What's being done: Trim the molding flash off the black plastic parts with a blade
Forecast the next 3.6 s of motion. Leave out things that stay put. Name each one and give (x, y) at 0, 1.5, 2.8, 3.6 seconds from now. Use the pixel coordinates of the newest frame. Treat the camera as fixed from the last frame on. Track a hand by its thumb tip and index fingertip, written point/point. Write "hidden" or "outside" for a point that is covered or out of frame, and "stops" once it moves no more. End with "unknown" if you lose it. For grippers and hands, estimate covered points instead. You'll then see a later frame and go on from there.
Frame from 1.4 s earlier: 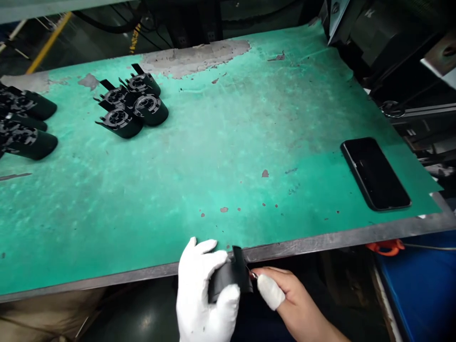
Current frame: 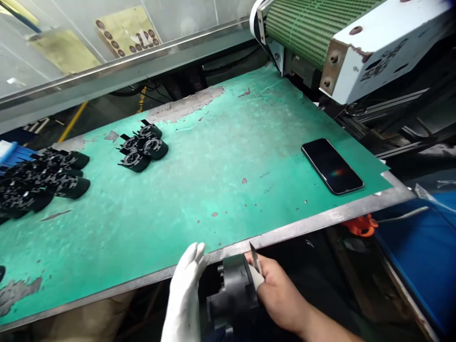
black plastic cylindrical part: (232, 294) (222, 266) (223, 269) (224, 274)
small metal trimming knife: (256, 260) (240, 257) stops
left hand: (228, 318)/(198, 262) (231, 266)/(226, 260) (232, 264)/(228, 270) (231, 275)/(231, 277)
right hand: (237, 274)/(227, 279) (244, 258)/(243, 281) (244, 259)/(253, 278) (243, 258)/(254, 278)

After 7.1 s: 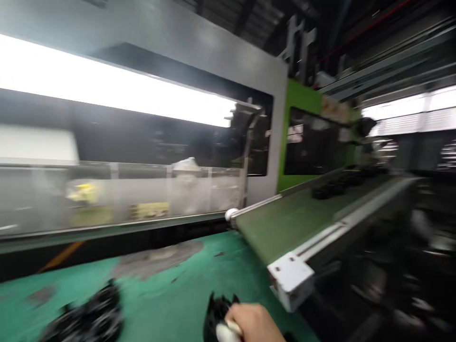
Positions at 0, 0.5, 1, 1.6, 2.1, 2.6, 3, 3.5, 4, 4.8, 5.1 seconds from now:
black plastic cylindrical part: (218, 318) hidden outside outside outside outside outside outside outside outside outside

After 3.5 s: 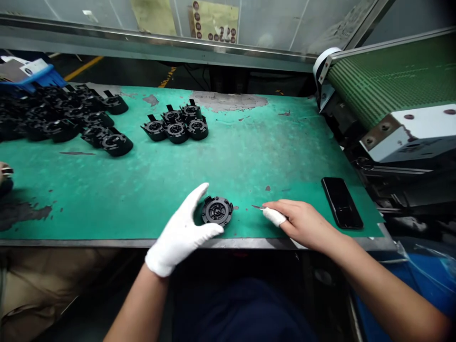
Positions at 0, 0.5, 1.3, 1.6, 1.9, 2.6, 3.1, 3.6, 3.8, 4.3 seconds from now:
black plastic cylindrical part: (217, 212) (220, 213) (227, 214) (227, 214) (228, 215) (229, 214) (229, 215) stops
small metal trimming knife: (263, 208) (239, 204) (241, 214) (240, 214) (240, 215) (246, 211) (241, 213) (247, 207) (241, 215) (240, 211)
left hand: (222, 223)/(206, 185) (229, 222)/(213, 190) (242, 223)/(223, 193) (242, 223)/(223, 194) (242, 223)/(223, 194) (241, 225)/(224, 195) (242, 223)/(223, 194) (243, 224)/(224, 193) (241, 233)/(234, 193) (245, 221)/(222, 192)
right hand: (273, 216)/(260, 210) (263, 199)/(251, 193) (262, 221)/(244, 210) (260, 222)/(243, 211) (260, 222)/(243, 212) (261, 223)/(249, 210) (257, 218)/(244, 213) (258, 218)/(248, 208) (252, 220)/(244, 219) (254, 215)/(244, 214)

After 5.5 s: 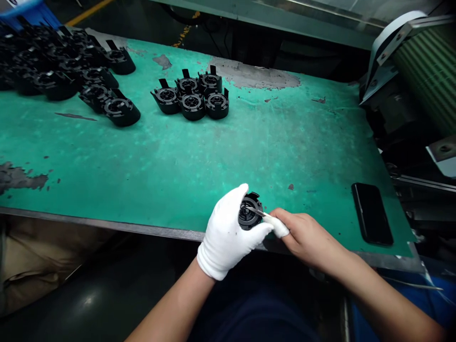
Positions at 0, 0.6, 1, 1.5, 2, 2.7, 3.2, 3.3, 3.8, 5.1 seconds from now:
black plastic cylindrical part: (249, 212) (250, 212) (250, 212) (250, 213) (251, 214) (250, 213) (252, 213) (253, 213) (264, 216) (263, 217)
small metal trimming knife: (262, 214) (260, 218) (263, 213) (271, 211) (264, 204) (270, 221) (264, 221) (267, 214) (281, 210) (273, 225)
left hand: (269, 224)/(247, 188) (269, 225)/(247, 186) (271, 228)/(248, 187) (271, 231)/(249, 188) (272, 231)/(248, 188) (271, 230)/(249, 189) (270, 224)/(247, 187) (267, 223)/(244, 189) (272, 240)/(244, 201) (278, 233)/(250, 193)
right hand: (279, 228)/(269, 230) (279, 228)/(269, 232) (286, 226)/(280, 232) (291, 221)/(270, 213) (284, 208)/(268, 201) (289, 231)/(271, 227) (286, 238)/(268, 233) (279, 234)/(265, 227) (297, 222)/(278, 211) (293, 246)/(273, 229)

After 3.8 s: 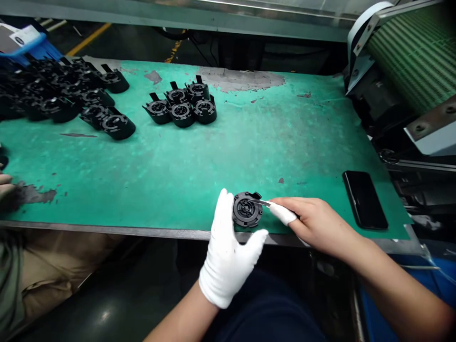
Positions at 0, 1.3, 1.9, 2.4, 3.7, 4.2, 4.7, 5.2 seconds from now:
small metal trimming knife: (267, 203) (263, 219) (258, 206) (263, 204) (261, 220) (259, 208) (259, 205) (261, 201)
left hand: (259, 232)/(229, 198) (265, 225)/(236, 190) (256, 233)/(229, 202) (257, 236)/(228, 202) (264, 222)/(239, 191) (265, 221)/(239, 189) (263, 218)/(245, 192) (265, 219)/(242, 193)
right hand: (283, 213)/(264, 205) (282, 237)/(263, 223) (263, 218)/(255, 212) (278, 214)/(263, 209) (278, 231)/(262, 229) (279, 215)/(265, 208) (281, 213)/(266, 204) (278, 210)/(265, 202)

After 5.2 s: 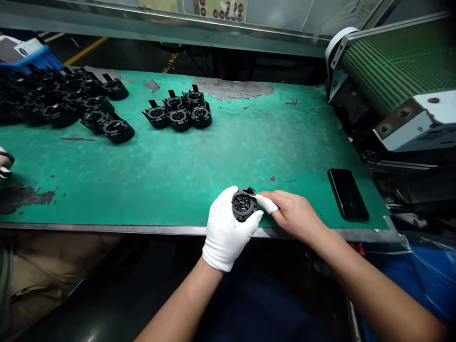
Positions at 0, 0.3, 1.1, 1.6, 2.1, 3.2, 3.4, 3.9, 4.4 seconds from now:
black plastic cylindrical part: (244, 204) (243, 205) (243, 205) (243, 208) (240, 206) (242, 209) (240, 211) stops
small metal trimming knife: (255, 197) (264, 214) (264, 211) (268, 211) (260, 214) (264, 211) (265, 217) (260, 222) (256, 227)
left hand: (258, 212)/(237, 188) (259, 213)/(236, 189) (259, 212)/(239, 190) (254, 221)/(246, 188) (248, 222)/(246, 187) (250, 220)/(244, 189) (258, 227)/(237, 192) (258, 226)/(241, 195) (264, 228)/(245, 198)
right hand: (270, 205)/(259, 198) (278, 219)/(266, 215) (282, 220)/(271, 212) (282, 214)/(271, 211) (279, 213)/(264, 213) (277, 214)/(267, 215) (283, 227)/(269, 224) (274, 247)/(255, 248) (281, 238)/(259, 228)

